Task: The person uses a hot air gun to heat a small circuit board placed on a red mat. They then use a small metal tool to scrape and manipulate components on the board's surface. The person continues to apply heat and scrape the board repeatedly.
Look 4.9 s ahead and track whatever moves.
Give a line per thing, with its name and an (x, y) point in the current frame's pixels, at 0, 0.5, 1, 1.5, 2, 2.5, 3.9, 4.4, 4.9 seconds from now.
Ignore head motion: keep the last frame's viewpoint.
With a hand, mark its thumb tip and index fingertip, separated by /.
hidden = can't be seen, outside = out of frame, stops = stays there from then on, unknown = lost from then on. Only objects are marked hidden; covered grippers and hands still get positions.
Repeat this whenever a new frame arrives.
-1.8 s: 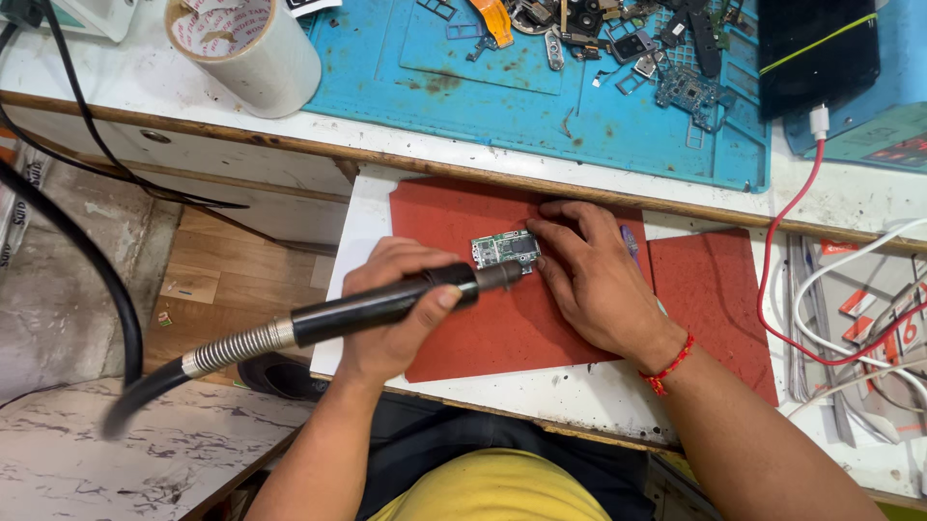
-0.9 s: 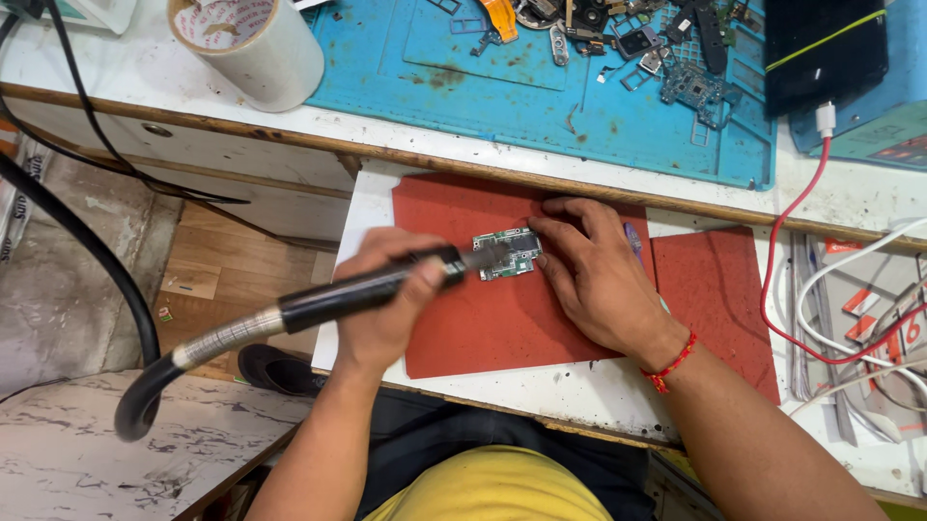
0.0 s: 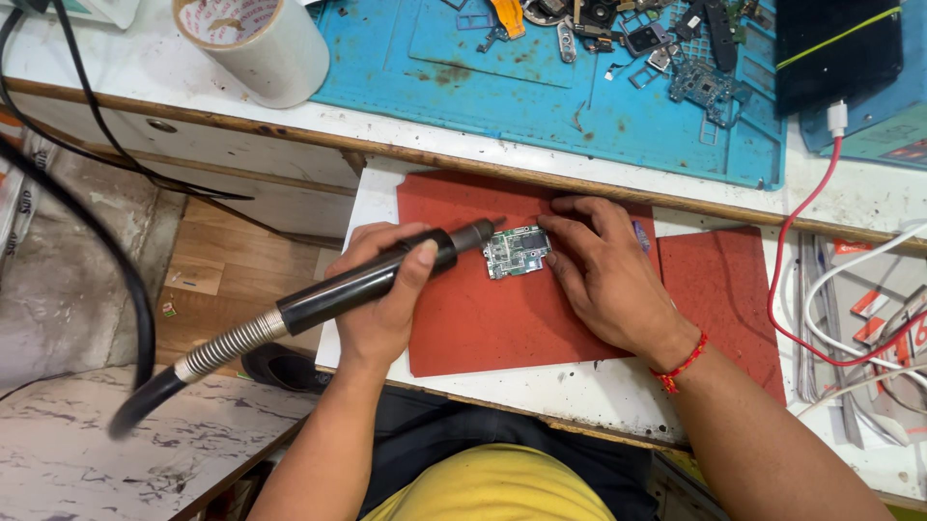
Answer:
black hot air gun: (352, 288) (359, 292) (360, 294) (371, 296) (375, 302) (369, 301) (374, 303) (364, 300) (375, 307)
left hand: (428, 253)/(423, 236) (439, 263)/(435, 244) (440, 268)/(435, 245) (458, 273)/(448, 250) (466, 289)/(464, 267) (458, 282)/(452, 253) (466, 284)/(458, 258) (452, 285)/(450, 260) (470, 292)/(466, 264)

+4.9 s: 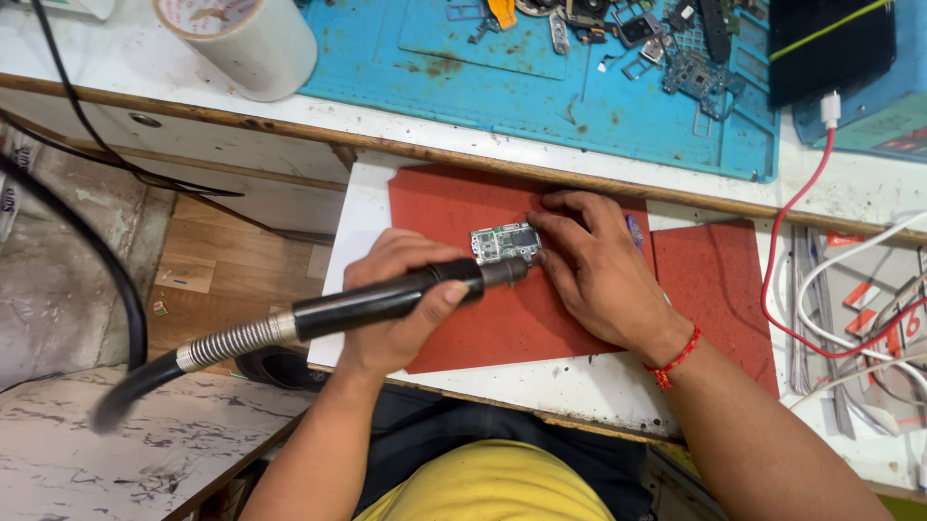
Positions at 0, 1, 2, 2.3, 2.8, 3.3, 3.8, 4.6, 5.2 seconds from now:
black hot air gun: (371, 304) (365, 296) (359, 296) (342, 280) (344, 284) (348, 283) (352, 292) (361, 299) (348, 285)
left hand: (467, 289)/(463, 261) (456, 277)/(452, 255) (446, 276)/(442, 254) (417, 241)/(415, 228) (422, 247)/(421, 233) (429, 251)/(432, 241) (441, 264)/(434, 248) (453, 285)/(452, 264) (427, 247)/(417, 226)

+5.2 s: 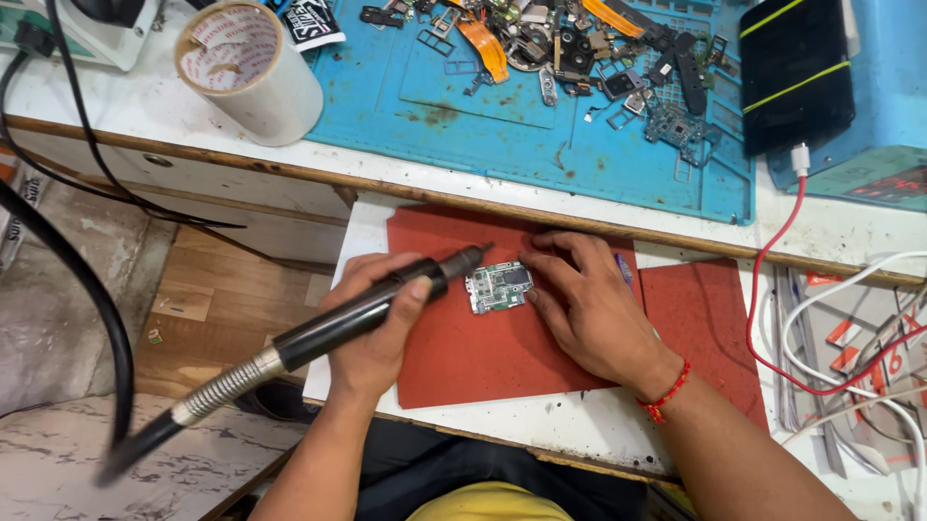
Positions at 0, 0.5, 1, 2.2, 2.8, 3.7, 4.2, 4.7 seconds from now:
black hot air gun: (346, 320) (347, 323) (355, 325) (353, 323) (367, 331) (352, 325) (358, 325) (360, 325)
left hand: (424, 283)/(415, 261) (425, 287)/(418, 266) (437, 300)/(432, 273) (433, 292)/(426, 271) (458, 315)/(450, 288) (439, 300)/(436, 278) (445, 304)/(444, 285) (443, 302)/(443, 283)

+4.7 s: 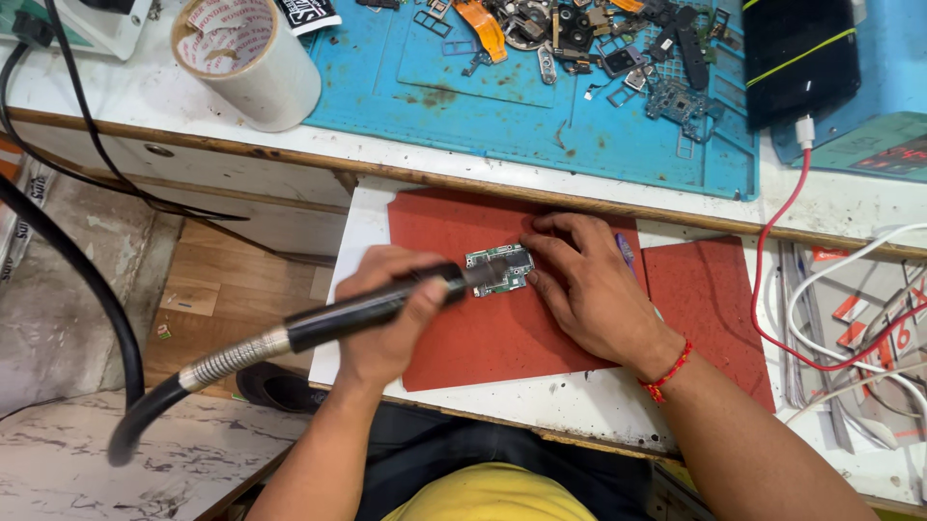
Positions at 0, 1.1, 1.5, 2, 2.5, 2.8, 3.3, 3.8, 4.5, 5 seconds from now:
black hot air gun: (361, 311) (358, 305) (364, 319) (363, 318) (371, 318) (363, 310) (360, 306) (359, 305) (378, 321) (369, 315)
left hand: (443, 286)/(443, 268) (433, 273)/(427, 258) (453, 297)/(449, 276) (453, 299)/(445, 270) (458, 299)/(449, 271) (443, 280)/(433, 261) (436, 275)/(428, 259) (434, 274)/(428, 257) (468, 308)/(460, 277) (457, 291)/(452, 270)

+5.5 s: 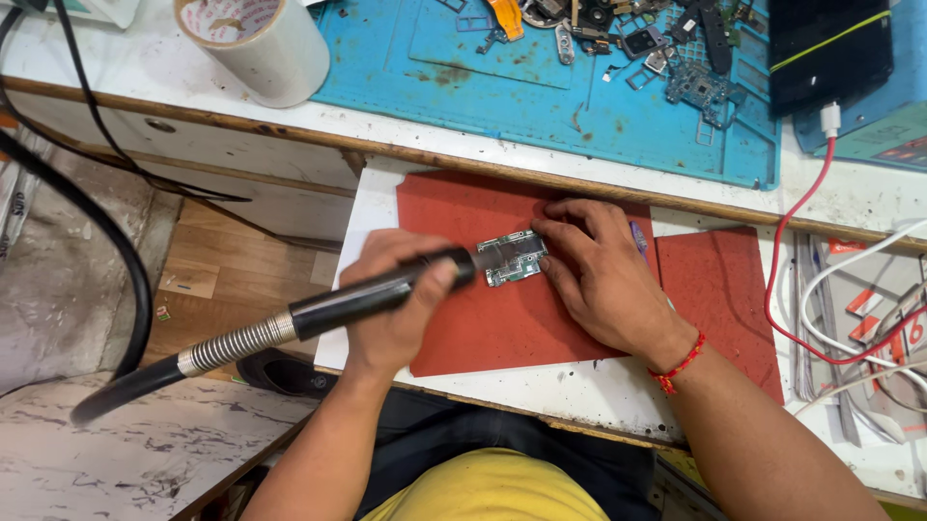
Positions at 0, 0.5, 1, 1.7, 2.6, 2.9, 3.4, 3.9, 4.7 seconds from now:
black hot air gun: (366, 297) (359, 294) (335, 301) (336, 303) (340, 307) (348, 311) (355, 323) (360, 329) (358, 319)
left hand: (452, 270)/(446, 251) (442, 262)/(438, 246) (416, 269)/(413, 250) (415, 266)/(405, 248) (421, 269)/(406, 250) (439, 296)/(433, 269) (449, 317)/(443, 279) (458, 318)/(448, 280) (452, 296)/(433, 259)
right hand: (545, 264)/(537, 223) (532, 288)/(532, 222) (534, 290)/(524, 241) (539, 290)/(526, 239) (535, 285)/(534, 226) (534, 284)/(536, 226) (542, 276)/(532, 233) stops

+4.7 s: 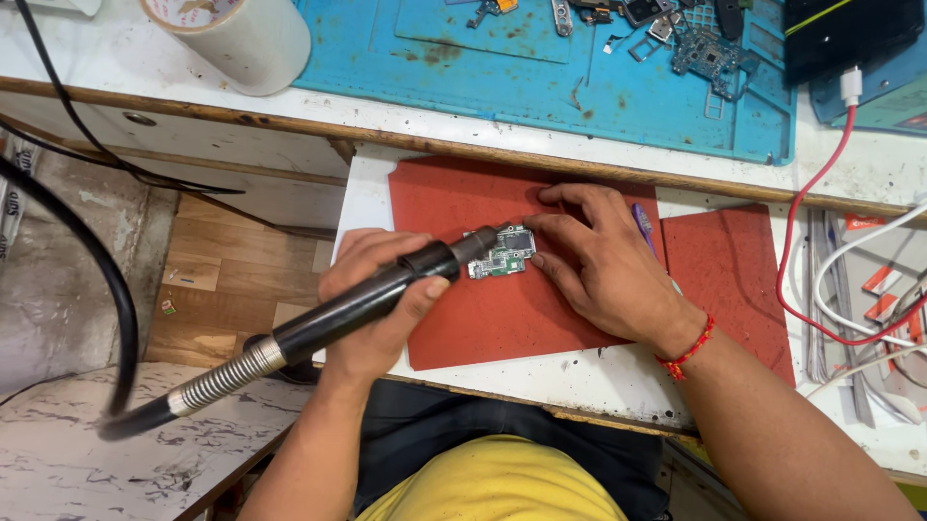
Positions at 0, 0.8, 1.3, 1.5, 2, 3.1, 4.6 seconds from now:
left hand: (447, 283)/(426, 246) (437, 297)/(435, 263) (447, 299)/(436, 258) (443, 295)/(436, 260) (455, 310)/(443, 266) (434, 271)/(420, 246) (430, 269)/(419, 243)

